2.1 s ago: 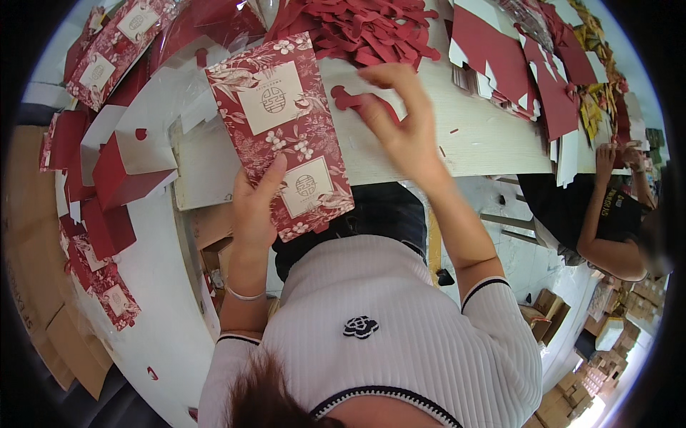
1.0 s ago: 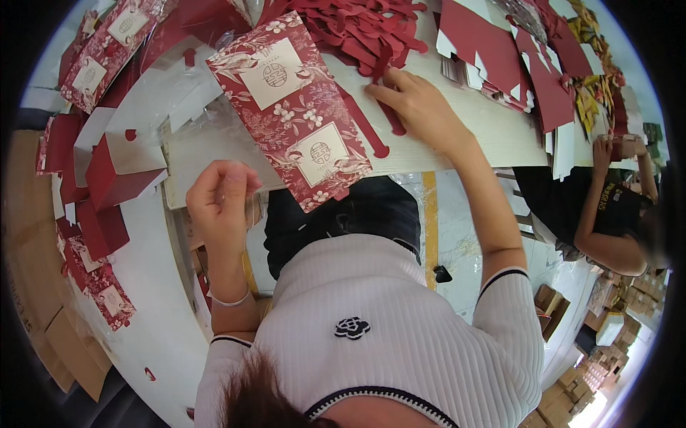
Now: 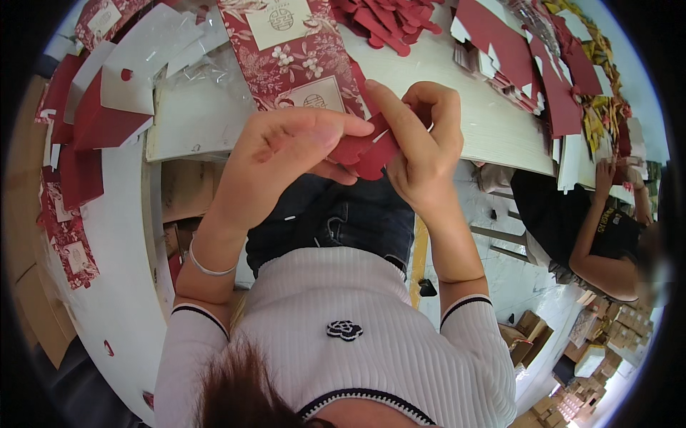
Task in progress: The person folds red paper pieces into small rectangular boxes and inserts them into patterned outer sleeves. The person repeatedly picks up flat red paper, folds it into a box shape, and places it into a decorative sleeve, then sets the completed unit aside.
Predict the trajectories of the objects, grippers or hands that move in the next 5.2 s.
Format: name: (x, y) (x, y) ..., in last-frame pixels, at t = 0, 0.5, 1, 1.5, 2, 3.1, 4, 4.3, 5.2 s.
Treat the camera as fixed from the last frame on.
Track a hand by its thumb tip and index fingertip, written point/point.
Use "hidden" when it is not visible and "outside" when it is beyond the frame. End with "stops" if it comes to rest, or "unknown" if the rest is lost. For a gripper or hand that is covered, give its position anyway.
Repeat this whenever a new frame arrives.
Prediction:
red floral gift box: (292, 59) (292, 59) (292, 59) (292, 59) (292, 59) (303, 105) (319, 109) (325, 104) (348, 106)
red paper handle strip: (370, 148) (358, 137) (332, 138) (330, 116) (326, 109) (318, 76) (325, 89) (349, 62) (349, 62)
left hand: (343, 138)/(365, 120) (337, 149)/(350, 128) (340, 148)/(335, 106) (318, 128)/(317, 99) (290, 114)/(280, 103) (296, 113)/(305, 98) (308, 105)/(318, 102) (289, 96)/(313, 91) (326, 105)/(336, 94)
right hand: (383, 127)/(377, 86) (374, 133)/(359, 91) (347, 137)/(342, 113) (339, 118)/(346, 111) (339, 112)/(338, 101) (334, 79)/(325, 68) (331, 81)/(325, 77) (338, 74)/(337, 68) (337, 86)/(330, 77)

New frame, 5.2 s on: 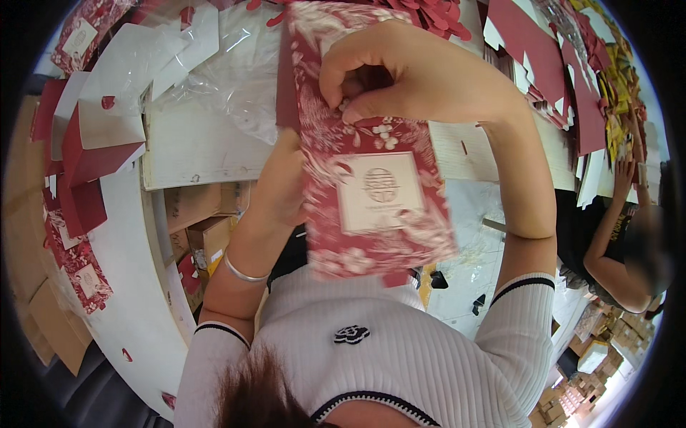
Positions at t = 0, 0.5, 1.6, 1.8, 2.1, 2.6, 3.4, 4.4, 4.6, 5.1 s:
red floral gift box: (367, 144) (354, 141) (302, 140) (300, 145) (363, 22) (619, 61) (614, 78) stops
red paper handle strip: (367, 83) (370, 79) (358, 0) (393, 64) (396, 13) hidden hidden hidden hidden hidden
red floral gift box: hidden hidden (528, 44) (528, 44) (528, 44) (528, 44) (533, 5) outside outside outside
left hand: (339, 132)/(349, 113) (343, 152)/(345, 132) (271, 99)/(275, 43) (291, 86)/(298, 51) outside outside/(385, 21) (410, 117)/(385, 40) unknown
right hand: (353, 114)/(344, 102) (365, 94)/(357, 78) outside outside/(395, 19) (599, 120)/(561, 27) unknown

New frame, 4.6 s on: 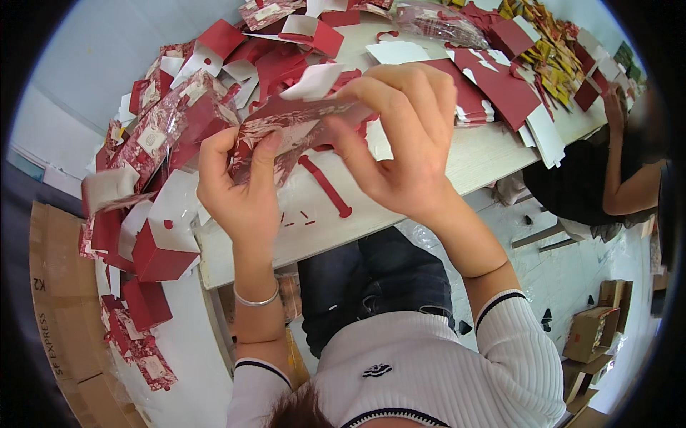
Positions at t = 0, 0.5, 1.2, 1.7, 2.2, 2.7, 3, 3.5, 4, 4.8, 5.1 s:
red floral gift box: (295, 123) (249, 164) (283, 148) (311, 164) (318, 199) (319, 197) (313, 199) (303, 194) (324, 174) (353, 203) (352, 171)
left hand: (273, 132)/(247, 133) (265, 219)/(258, 130) (269, 203)/(230, 141) (227, 215)/(224, 143) (282, 206)/(277, 184) (306, 211)/(294, 196) (293, 210)/(280, 188) (255, 188)/(255, 162) (308, 211)/(223, 165) (341, 231)/(302, 198) (348, 235)/(311, 193)
right hand: (339, 124)/(348, 95) (270, 163)/(277, 144) (301, 171)/(308, 51) (351, 157)/(359, 75) (352, 194)/(339, 155) (337, 198)/(320, 166) (339, 191)/(310, 176) (343, 191)/(309, 187) (348, 216)/(352, 124) (355, 212)/(333, 206) (348, 200)/(337, 195)

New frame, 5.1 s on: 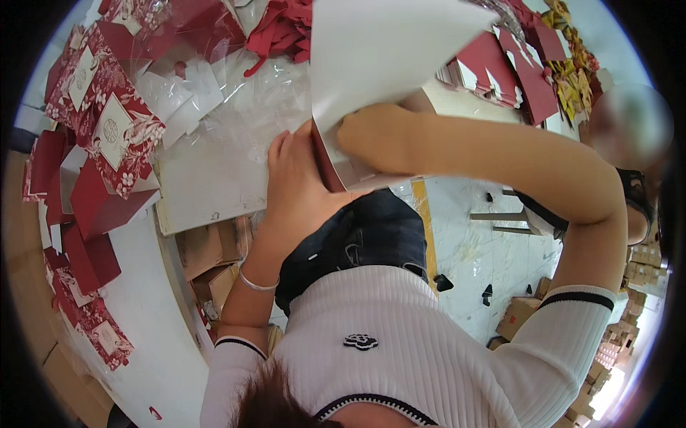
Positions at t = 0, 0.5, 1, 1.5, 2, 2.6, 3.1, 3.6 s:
red floral gift box: (370, 107) (321, 188) (380, 148) stops
red paper handle strip: hidden (397, 43) (436, 24) (449, 126) (424, 155) (422, 159) (408, 178) (403, 185)
left hand: (356, 181)/(325, 122) (254, 127)/(220, 105) (272, 155)/(274, 113) (403, 135)/(357, 55) (405, 167)/(405, 152) (397, 172)/(399, 143) (387, 181)/(392, 160) (392, 187)/(397, 175)
right hand: (353, 138)/(340, 130) (405, 49)/(404, 39) (454, 24)/(440, 19) (519, 151)/(493, 128) (428, 229)/(431, 184) (419, 204)/(448, 141) (413, 195)/(411, 171) (401, 187)/(396, 176)

